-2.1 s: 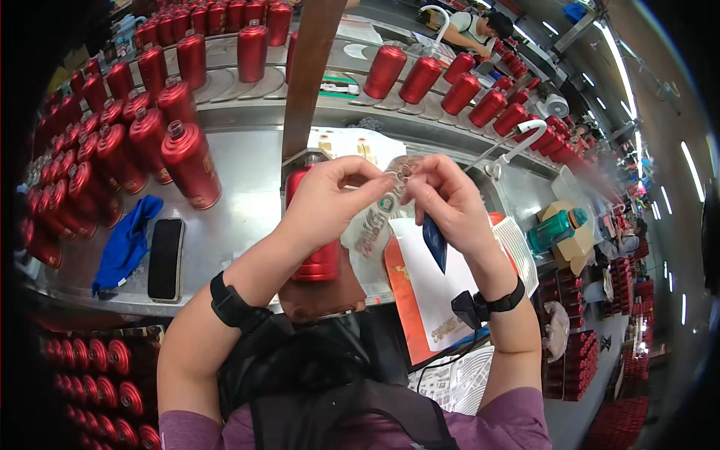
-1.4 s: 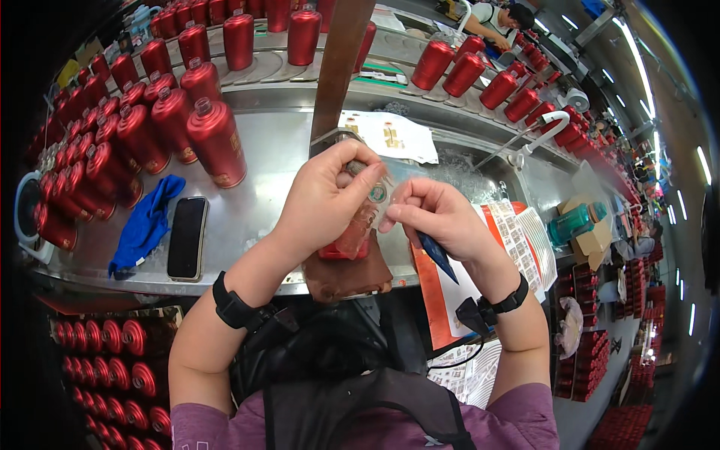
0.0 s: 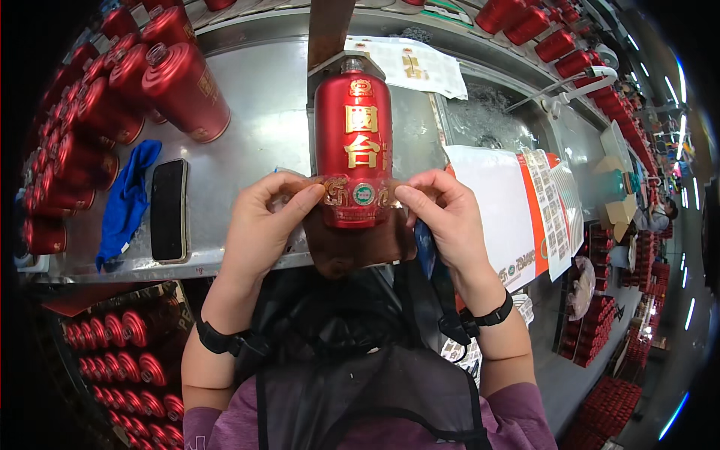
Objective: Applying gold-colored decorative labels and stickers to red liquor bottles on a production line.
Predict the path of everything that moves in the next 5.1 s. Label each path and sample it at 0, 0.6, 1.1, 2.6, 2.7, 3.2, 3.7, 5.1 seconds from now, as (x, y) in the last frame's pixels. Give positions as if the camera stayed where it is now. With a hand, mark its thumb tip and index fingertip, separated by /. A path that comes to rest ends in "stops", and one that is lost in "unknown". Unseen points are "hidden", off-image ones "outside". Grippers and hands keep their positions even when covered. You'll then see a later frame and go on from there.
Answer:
dark blue squeegee card: (424, 246) (423, 243) (422, 241) (414, 247) (412, 247) (416, 243) (412, 236) (420, 246)
left hand: (316, 192)/(317, 193) (311, 189)/(315, 191) (312, 187)/(318, 189) (366, 193)/(336, 134) (367, 199)/(334, 133) (363, 197)/(333, 132) (354, 186)/(330, 134) (340, 198)/(320, 148)
right hand: (401, 194)/(400, 190) (400, 188)/(399, 186) (398, 186)/(397, 185) (375, 197)/(384, 149) (376, 200)/(385, 145) (376, 199)/(379, 147) (375, 184)/(378, 140) (383, 205)/(381, 155)

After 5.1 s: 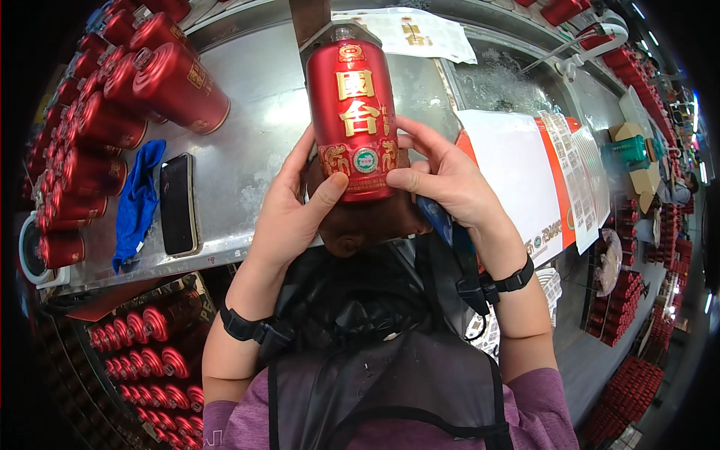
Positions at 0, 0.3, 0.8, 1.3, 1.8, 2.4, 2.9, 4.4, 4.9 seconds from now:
gold band decal with green emblem: (364, 160) (364, 160) (359, 160) (353, 160) (358, 162) (346, 162) (349, 158) (350, 158) (356, 159)
dark blue squeegee card: (435, 218) (439, 219) (444, 211) (425, 218) (419, 137) (431, 145) (431, 183) (421, 161) (419, 159)
left hand: (343, 172)/(321, 123) (331, 168)/(318, 130) (339, 182)/(322, 130) (340, 179)/(323, 131) (369, 204)/(318, 98) (357, 202)/(302, 107) (357, 179)/(292, 95) (350, 148)/(303, 86) (364, 141)/(324, 86)
right hand: (391, 176)/(387, 124) (391, 175)/(388, 122) (403, 161)/(392, 120) (382, 170)/(383, 117) (424, 126)/(418, 95) (440, 136)/(437, 121) (430, 137)/(413, 139) (427, 144)/(417, 125) (427, 141)/(417, 125)

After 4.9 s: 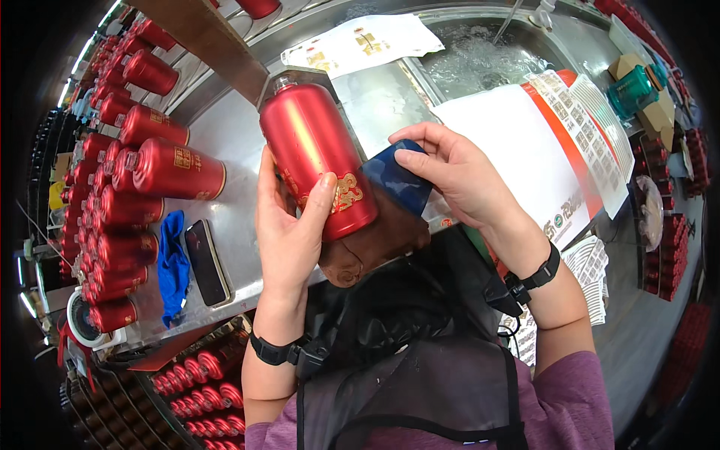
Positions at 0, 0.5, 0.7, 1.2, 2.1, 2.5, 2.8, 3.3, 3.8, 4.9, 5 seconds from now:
gold band decal with green emblem: (335, 195) (327, 196) (335, 196) (338, 200) (336, 201) (330, 203) (338, 200) (335, 205) (340, 201) (349, 197) (350, 197)
dark blue squeegee card: (398, 174) (410, 203) (400, 225) (407, 221) (411, 127) (379, 172) (419, 107) (394, 133) (445, 109) (445, 179) (445, 179)
left hand: (334, 178)/(287, 136) (340, 196)/(275, 143) (327, 194)/(275, 148) (328, 191)/(281, 144) (365, 237)/(269, 151) (362, 241)/(264, 154) (354, 227)/(266, 150) (351, 231)/(276, 164) (341, 231)/(271, 164) (327, 195)/(309, 155) (328, 196)/(309, 156)
right hand: (399, 156)/(388, 141) (381, 162)/(376, 160) (360, 191)/(364, 159) (356, 187)/(360, 157) (393, 122)/(400, 103) (382, 176)/(379, 154) (414, 110)/(413, 91) (388, 148)/(378, 127) (442, 114)/(440, 92) (445, 185)/(441, 164) (444, 185)/(441, 165)

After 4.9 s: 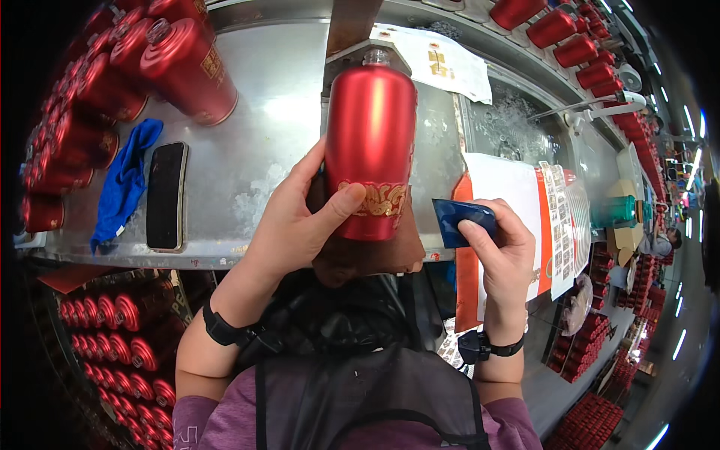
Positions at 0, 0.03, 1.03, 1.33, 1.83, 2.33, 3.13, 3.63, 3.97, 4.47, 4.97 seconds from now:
dark blue squeegee card: (462, 222) (462, 222) (376, 252) (379, 198) (413, 178) (402, 255) (392, 204) (389, 233) (403, 227) (413, 215) (404, 251)
left hand: (364, 189)/(348, 136) (363, 190)/(347, 136) (391, 240)/(328, 130) (391, 241)/(330, 128) (383, 251)/(333, 127) (385, 230)/(333, 114) (386, 229)/(336, 119) (376, 233)/(325, 121) (367, 233)/(322, 122) (362, 231)/(328, 123) (369, 229)/(323, 120)
right hand: (461, 227)/(465, 208) (460, 227)/(464, 208) (385, 256)/(369, 229) (403, 173)/(396, 148) (430, 158)/(434, 133) (424, 267)/(399, 246) (410, 242)/(386, 211) (424, 236)/(397, 210) (428, 241)/(405, 216) (425, 232)/(402, 210) (418, 272)/(394, 243)

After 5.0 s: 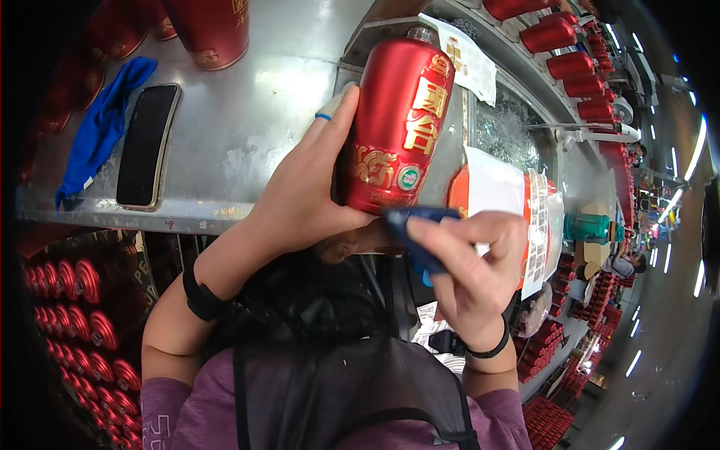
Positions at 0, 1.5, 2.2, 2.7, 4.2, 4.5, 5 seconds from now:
gold band decal with green emblem: (393, 172) (379, 170) (380, 170) (388, 173) (392, 169) (387, 170) (409, 170)
dark blue squeegee card: (420, 233) (443, 216) (436, 215) (407, 215) (400, 206) (416, 184) (423, 206)
left hand: (374, 207)/(354, 84) (364, 180)/(350, 115) (358, 177)/(347, 114) (381, 224)/(351, 92) (377, 197)/(356, 98) (371, 197)/(356, 103) (367, 200)/(363, 110)
right hand: (426, 256)/(416, 223) (443, 216)/(444, 200) (437, 214)/(444, 192) (418, 225)/(426, 203) (433, 218)/(427, 190) (427, 224)/(415, 189) (433, 219)/(418, 185)

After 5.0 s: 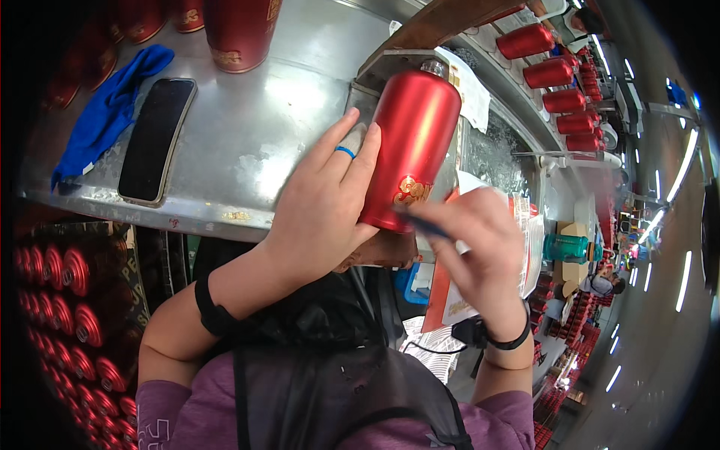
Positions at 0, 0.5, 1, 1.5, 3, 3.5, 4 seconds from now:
gold band decal with green emblem: (412, 191) (409, 198) (362, 179) (389, 190) hidden (411, 200) hidden
dark blue squeegee card: (425, 224) (426, 194) (454, 182) (389, 279) (513, 326) (511, 295) (491, 191)
small gold character decal: hidden hidden hidden hidden hidden (437, 231) (422, 168)
left hand: (369, 215)/(376, 132) (387, 214)/(363, 123) (387, 226)/(381, 135) (374, 211)/(374, 122) (372, 211)/(418, 131) (375, 223)/(366, 110) (408, 216)/(372, 93)
right hand: (432, 236)/(423, 205) (439, 211)/(431, 188) (448, 190)/(449, 165) (393, 289)/(388, 265) (529, 311)/(527, 310) (470, 247)/(467, 235) (436, 151)/(449, 140)

